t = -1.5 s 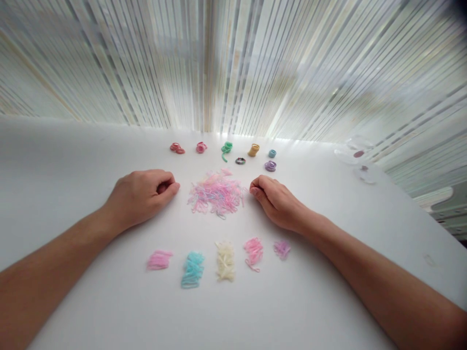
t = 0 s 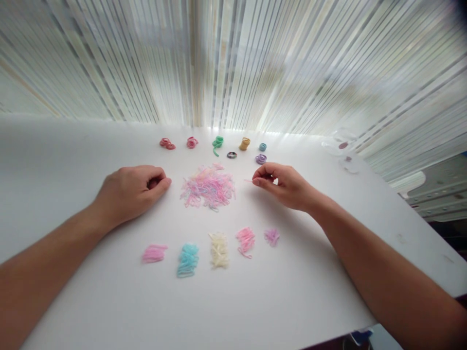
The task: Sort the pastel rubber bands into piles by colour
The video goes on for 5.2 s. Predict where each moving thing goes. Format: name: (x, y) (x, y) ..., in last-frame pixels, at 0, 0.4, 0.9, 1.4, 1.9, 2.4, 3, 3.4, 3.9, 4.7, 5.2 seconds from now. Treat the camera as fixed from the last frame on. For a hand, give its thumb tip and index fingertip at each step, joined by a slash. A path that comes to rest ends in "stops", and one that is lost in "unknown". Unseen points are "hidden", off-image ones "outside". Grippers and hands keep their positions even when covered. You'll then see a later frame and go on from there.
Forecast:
pink rubber band: (249, 181) (256, 208) (256, 249) (253, 263) (251, 264) (250, 262) (251, 250) (250, 260) (249, 253) stops
right hand: (255, 181)/(257, 184) (266, 206)/(271, 213) (265, 245)/(268, 252) (262, 257)/(265, 265) (261, 258)/(264, 267) (258, 255)/(262, 264) (261, 243)/(261, 252) (260, 252)/(262, 260) (260, 249)/(259, 255) (264, 260)/(261, 266) (265, 253)/(274, 265)

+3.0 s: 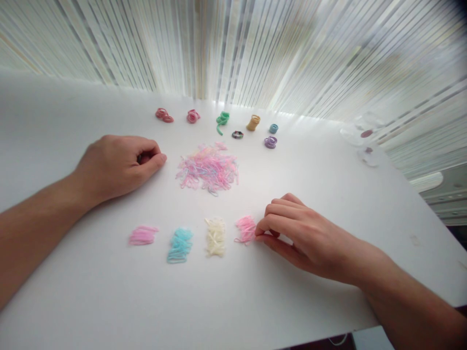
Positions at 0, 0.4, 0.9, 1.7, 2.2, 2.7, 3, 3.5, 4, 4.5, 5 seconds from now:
pink rubber band: (250, 240) (248, 251) (247, 243) (246, 243) (246, 243) hidden hidden hidden hidden hidden hidden
right hand: (262, 233)/(261, 243) (259, 243)/(261, 252) (260, 240)/(258, 246) (263, 252)/(259, 258) (266, 245)/(274, 258) (283, 193)/(292, 207) (283, 181)/(285, 191) (279, 173)/(278, 180) (274, 171)/(272, 176) (250, 156)/(249, 157) (239, 180)/(237, 173)

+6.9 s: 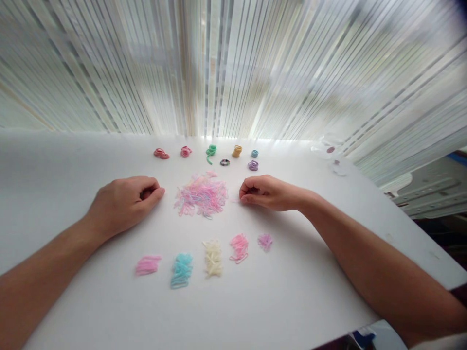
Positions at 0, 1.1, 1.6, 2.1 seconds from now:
lilac rubber band: (234, 201) (268, 240) hidden hidden
right hand: (243, 201)/(245, 202) (276, 237)/(278, 243) (276, 229)/(276, 233) (271, 197)/(275, 201)

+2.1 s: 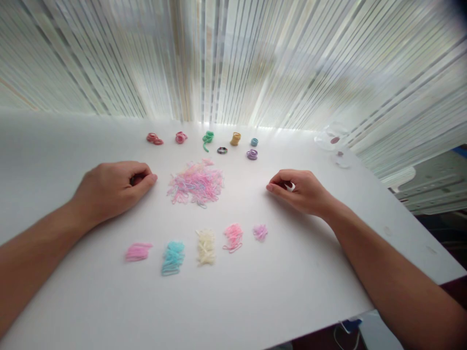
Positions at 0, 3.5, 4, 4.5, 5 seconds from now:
light pink rubber band: hidden (261, 216) (250, 216) (238, 217) (142, 248)
right hand: (268, 187)/(272, 191) (271, 216)/(270, 218) unknown

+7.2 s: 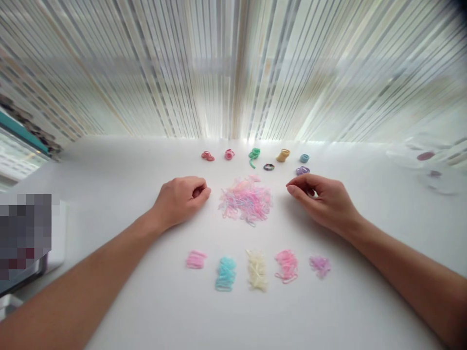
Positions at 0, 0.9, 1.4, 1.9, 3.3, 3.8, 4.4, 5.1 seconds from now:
light blue rubber band: hidden hidden (252, 225) (256, 218) (232, 294) (224, 293) (224, 292) hidden
right hand: (291, 189)/(289, 192) (275, 208)/(276, 213) (261, 228)/(259, 231) (263, 221)/(262, 227) (247, 289)/(243, 307) (237, 294)/(235, 305) (242, 292)/(235, 302) (284, 187)/(294, 202)

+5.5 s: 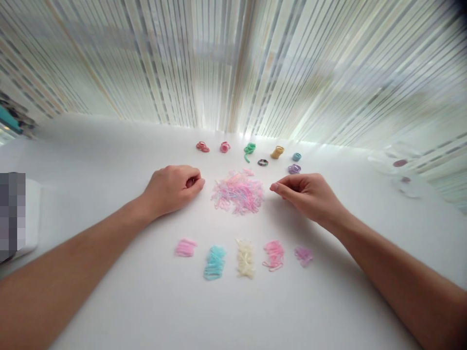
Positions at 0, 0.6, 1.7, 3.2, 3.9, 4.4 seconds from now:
pink rubber band: hidden hidden (264, 195) (262, 223) stops
right hand: (269, 188)/(274, 197) (268, 199)/(268, 200) (269, 197)/(268, 198) (273, 224)/(270, 225) (272, 224)/(269, 224) (268, 226)/(272, 226)

